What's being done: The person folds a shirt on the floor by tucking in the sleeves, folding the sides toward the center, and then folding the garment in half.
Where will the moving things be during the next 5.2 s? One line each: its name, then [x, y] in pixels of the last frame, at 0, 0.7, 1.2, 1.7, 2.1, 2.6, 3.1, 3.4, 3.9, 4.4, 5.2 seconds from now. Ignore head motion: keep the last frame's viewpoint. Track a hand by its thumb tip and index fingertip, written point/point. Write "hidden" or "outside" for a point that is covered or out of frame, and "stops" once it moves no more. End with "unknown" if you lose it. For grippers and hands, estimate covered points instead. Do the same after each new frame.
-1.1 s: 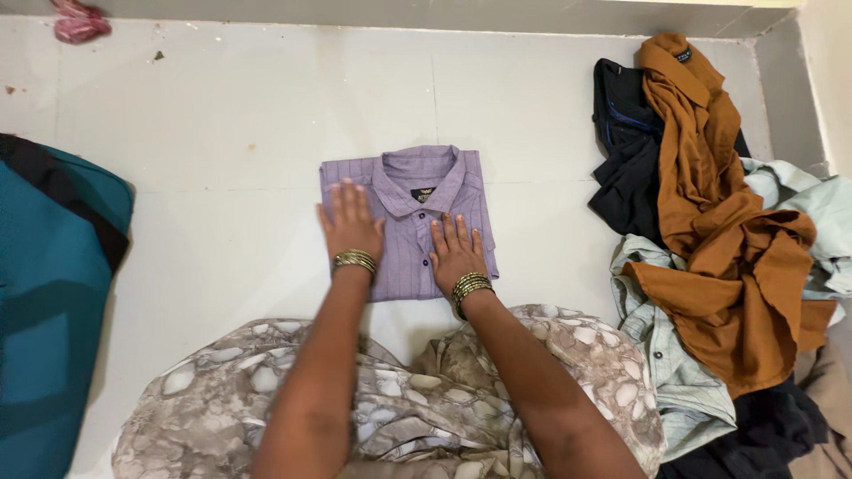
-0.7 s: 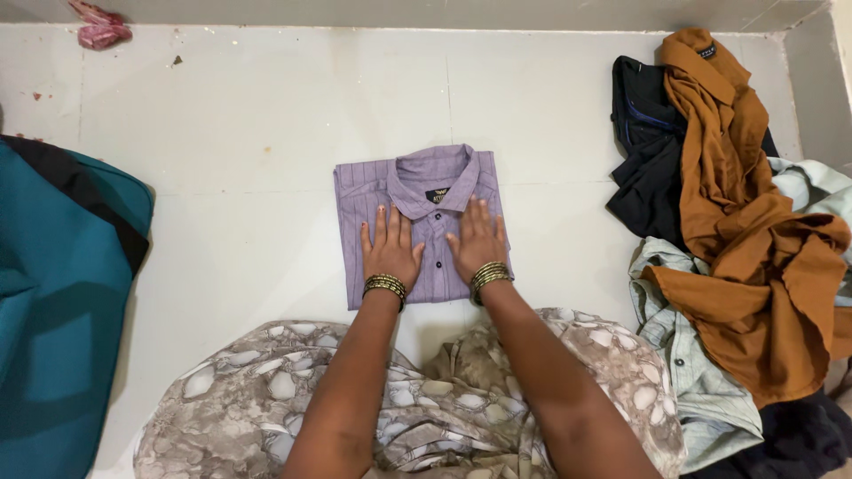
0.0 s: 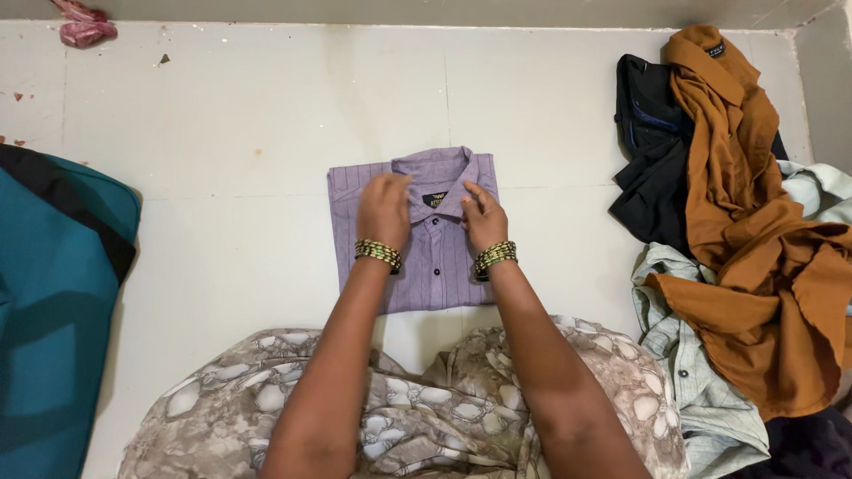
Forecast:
left hand: [398, 190]/[399, 180] [415, 207]/[421, 193] [434, 214]/[428, 205] [432, 165]/[422, 148] [398, 156]/[401, 157] [470, 191]/[448, 189] [456, 186]/[445, 181] [438, 183]/[427, 176] [416, 213]/[403, 220] [403, 247]/[392, 227] [409, 259]/[381, 221]
right hand: [466, 200]/[464, 186] [456, 212]/[455, 193] [467, 209]/[463, 197] [442, 225]/[428, 198] [450, 226]/[437, 223] [496, 208]/[490, 204] [485, 202]/[479, 200] [501, 197]/[499, 201] [502, 189]/[505, 176] [441, 239]/[441, 231] [447, 249]/[465, 211]

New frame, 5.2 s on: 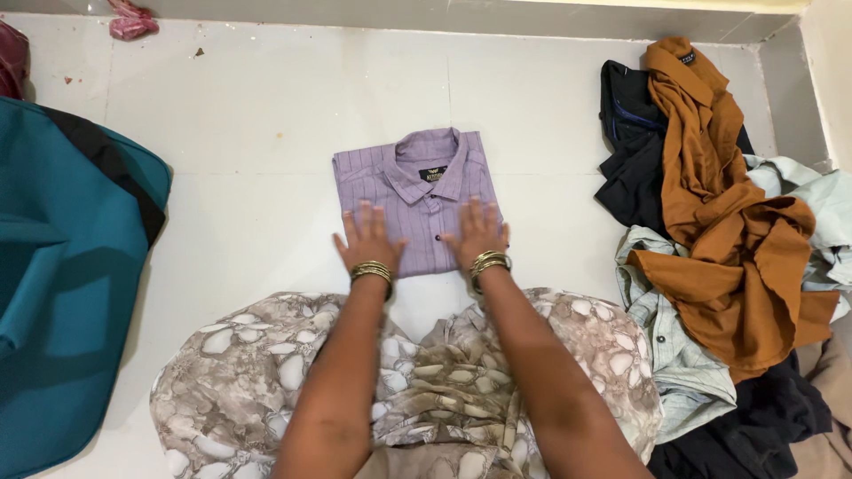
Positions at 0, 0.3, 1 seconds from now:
purple striped shirt: [417, 206] [419, 207] [431, 237]
left hand: [407, 242]/[382, 207] [381, 232]/[341, 208] [379, 246]/[369, 235]
right hand: [442, 236]/[458, 202] [480, 217]/[503, 197] [474, 233]/[480, 231]

